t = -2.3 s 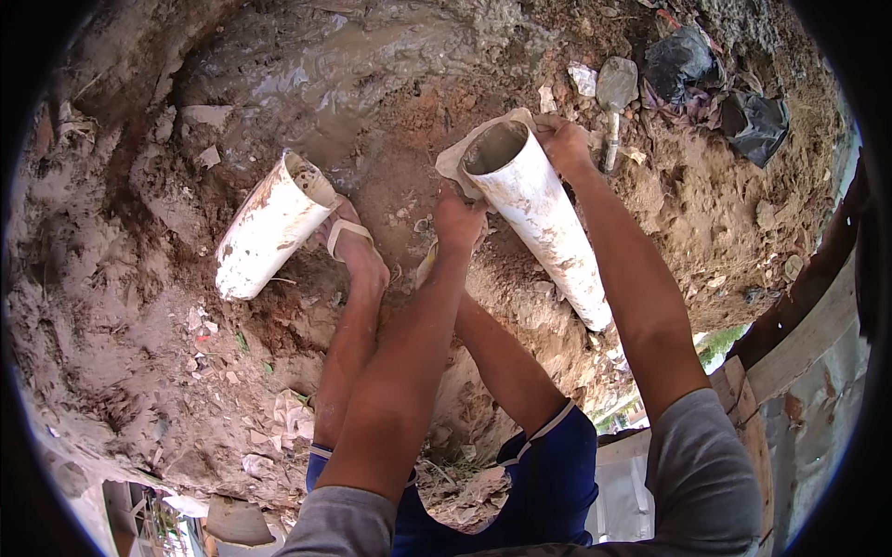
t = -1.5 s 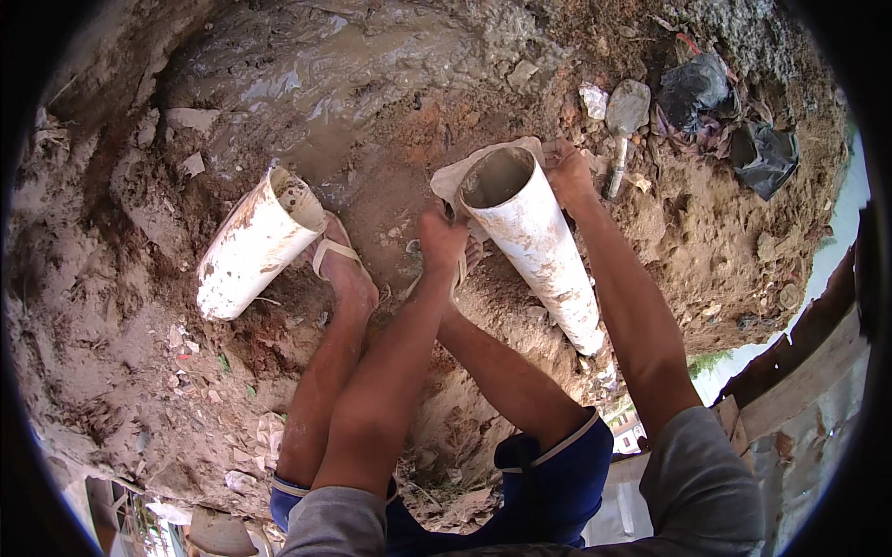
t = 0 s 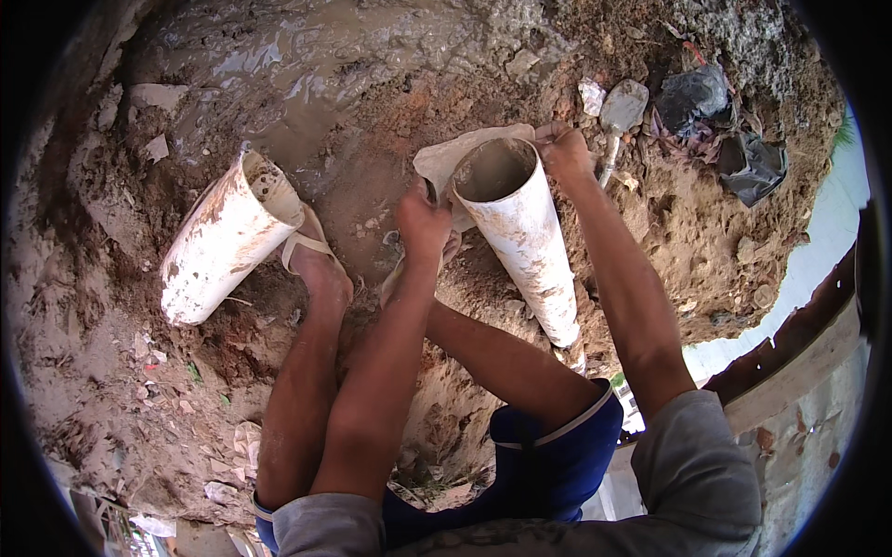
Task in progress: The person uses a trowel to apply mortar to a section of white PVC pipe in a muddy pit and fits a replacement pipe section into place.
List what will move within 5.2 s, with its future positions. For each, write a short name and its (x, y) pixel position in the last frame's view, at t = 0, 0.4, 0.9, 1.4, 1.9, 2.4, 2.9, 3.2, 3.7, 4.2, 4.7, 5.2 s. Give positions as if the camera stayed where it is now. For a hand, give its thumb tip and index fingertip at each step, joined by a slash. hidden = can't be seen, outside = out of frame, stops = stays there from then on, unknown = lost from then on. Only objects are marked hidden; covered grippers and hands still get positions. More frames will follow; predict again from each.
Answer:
flat stone slab: (449, 157) (448, 159) (450, 158) (446, 156) (435, 158) (427, 165) (367, 220) (349, 280) (330, 279) (353, 267) (357, 258) (355, 259)
metal trowel: (620, 121) (620, 121) (620, 121) (617, 122) (626, 131) (488, 287) (448, 269) (450, 220) (455, 216) (446, 162) (467, 160) (486, 159)
left hand: (449, 195)/(439, 191) (449, 199)/(440, 185) (447, 196)/(426, 179) (444, 197)/(415, 167) (434, 189)/(402, 161) (438, 200)/(392, 173) (367, 254)/(310, 252) (350, 317)/(298, 314) (330, 322)/(283, 325) (347, 310)/(294, 304) (352, 295)/(290, 291) (355, 298)/(293, 291)
right hand: (536, 148)/(537, 140) (509, 137)/(527, 136) (511, 135)/(528, 132) (595, 173)/(612, 166) (610, 182)/(613, 181) (473, 351)/(479, 348) (412, 318)/(416, 312) (410, 235)/(418, 228) (428, 218)/(434, 219) (416, 201)/(423, 200) (427, 221)/(417, 229) (400, 214)/(401, 211)

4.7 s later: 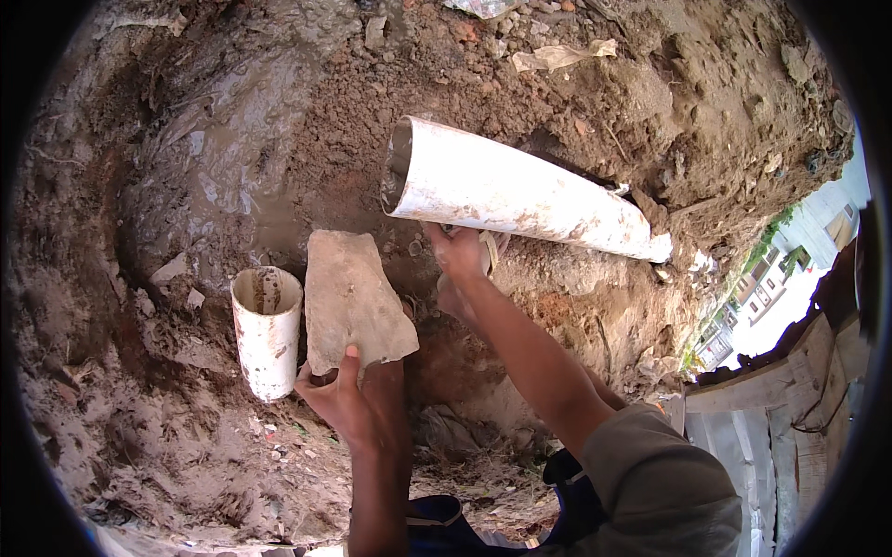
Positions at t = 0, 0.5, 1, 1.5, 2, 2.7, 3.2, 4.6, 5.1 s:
flat stone slab: (353, 304) (351, 306) (368, 292) (352, 300) (351, 295) (349, 298) (354, 299) (344, 287) (349, 279)
metal trowel: (428, 140) (450, 124) (471, 110) (465, 167) (458, 227) (447, 220) (426, 218) hidden (423, 232)
left hand: (348, 344)/(318, 352) (351, 346)/(319, 351) (356, 344)/(320, 346) (344, 352)/(310, 354) (355, 345)/(312, 353) (348, 361)/(317, 361) (356, 357)/(322, 359) (333, 342)/(293, 341) (334, 336)/(296, 334)
right hand: (436, 214)/(437, 223) (412, 220)/(415, 214) (406, 210)/(414, 194) (385, 216)/(392, 195) (443, 242)/(455, 231) (420, 244)/(433, 228) (401, 233)/(403, 216) (418, 236)/(414, 216) (424, 245)/(427, 226)

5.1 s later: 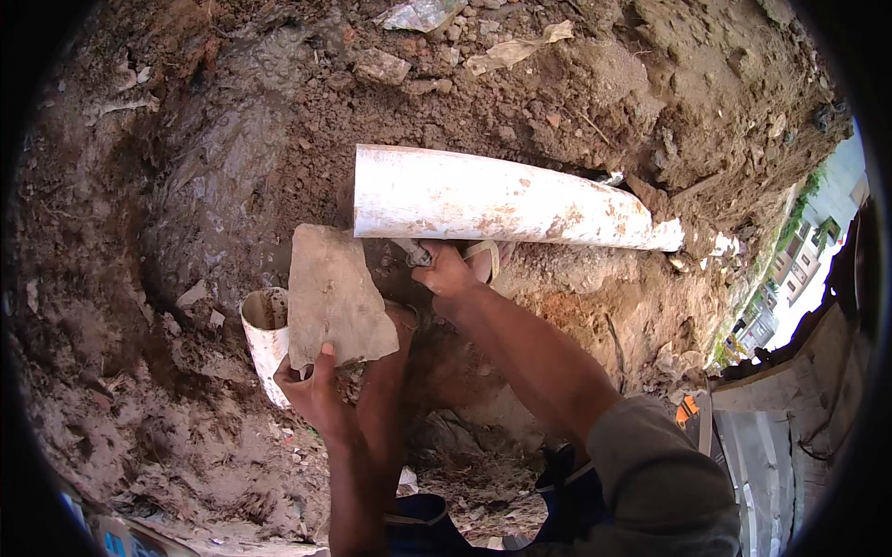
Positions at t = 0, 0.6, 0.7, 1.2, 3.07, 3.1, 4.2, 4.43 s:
flat stone slab: (334, 298) (323, 307) (319, 308) (319, 304) (341, 229) (342, 223) (353, 196) (349, 196)
metal trowel: (407, 246) (419, 141) (413, 255) (445, 111) (440, 286) (439, 286) (426, 273) (430, 294)
left hand: (320, 349)/(294, 349) (315, 354)/(289, 355) (311, 354)/(286, 357) (312, 353)/(288, 358) (359, 255)/(328, 247) (360, 246)/(329, 236) (381, 218)/(342, 204) (389, 222)/(351, 215)
right hand: (415, 258)/(418, 239) (411, 263)/(414, 253) (407, 266)/(409, 257) (415, 235)/(420, 227) (450, 343)/(458, 335) (449, 343)/(456, 336) (438, 322)/(449, 304) (433, 325)/(445, 302)

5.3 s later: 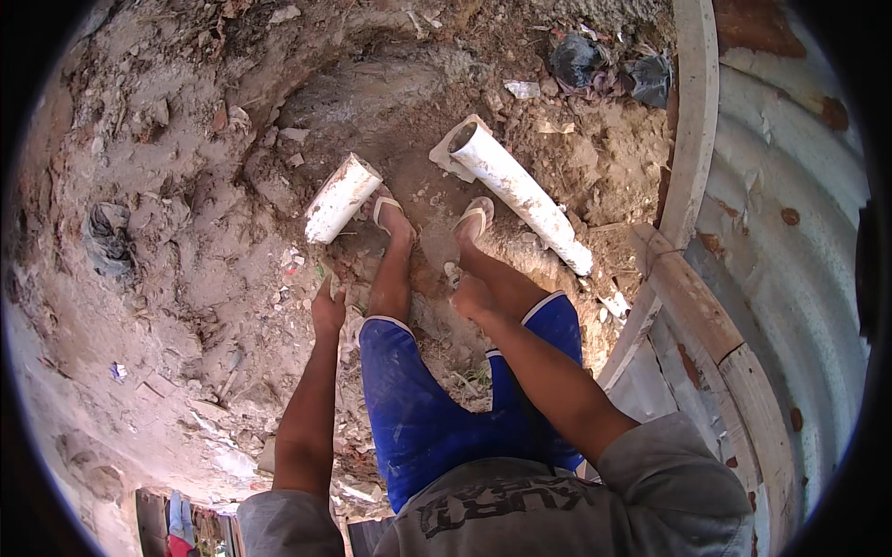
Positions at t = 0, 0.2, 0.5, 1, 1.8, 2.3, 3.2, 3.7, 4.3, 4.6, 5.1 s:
metal trowel: (450, 267) (411, 242) (371, 230) (367, 223) (394, 293) (381, 296) (472, 299) (591, 276) (647, 240) (616, 271) (581, 211)
left hand: (344, 288)/(330, 274) (321, 328)/(305, 314) (332, 323)/(317, 307) (332, 379)/(322, 367) (323, 406)/(313, 388) (329, 403)/(321, 385) (321, 378)/(317, 358) (345, 357)/(341, 340) (377, 391)/(375, 377) (412, 419)/(417, 406) (373, 438)/(396, 417)
right hand: (449, 293)/(461, 280) (436, 291)/(443, 277) (418, 287)/(415, 250) (416, 278)/(410, 251) (459, 370)/(462, 316) (458, 371)/(464, 322) (522, 399)/(530, 339) (582, 372)/(593, 346) (629, 293)/(633, 288) (603, 302)/(607, 303) (586, 258)/(595, 261)

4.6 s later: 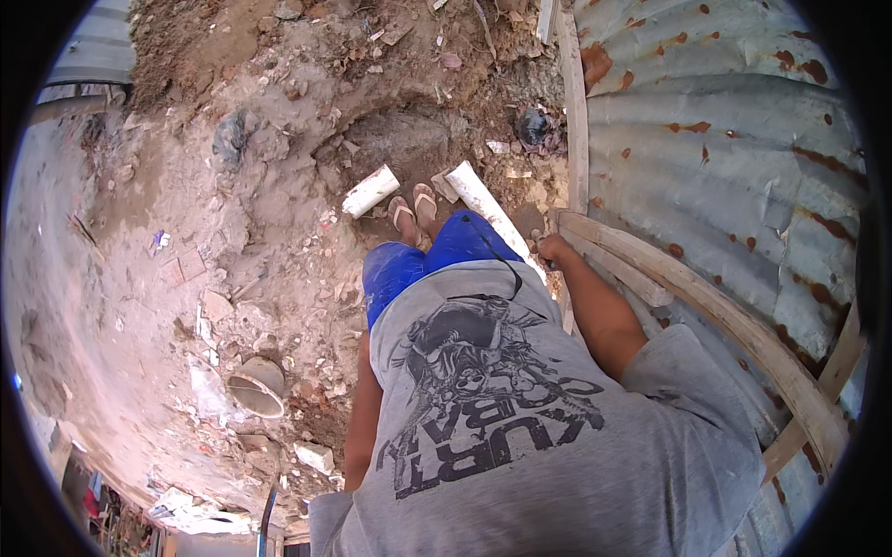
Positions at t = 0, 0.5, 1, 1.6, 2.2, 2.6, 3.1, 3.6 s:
metal trowel: (530, 226) (501, 183) (523, 190) (498, 182) (503, 155) (435, 138) (323, 177) (159, 157)
left hand: (382, 331)/(387, 333) (353, 311)/(373, 306) (374, 304)/(392, 306) (372, 314)/(389, 311) (398, 325)/(427, 324) (353, 339)/(359, 330) (295, 320)/(276, 345) (264, 313)/(277, 323)
right hand: (524, 247)/(527, 250) (507, 212)/(514, 216) (532, 214)/(535, 215) (518, 205)/(510, 206) (523, 169)/(521, 175) (458, 153)/(464, 154) (348, 174)/(354, 170) (181, 153)/(181, 150)

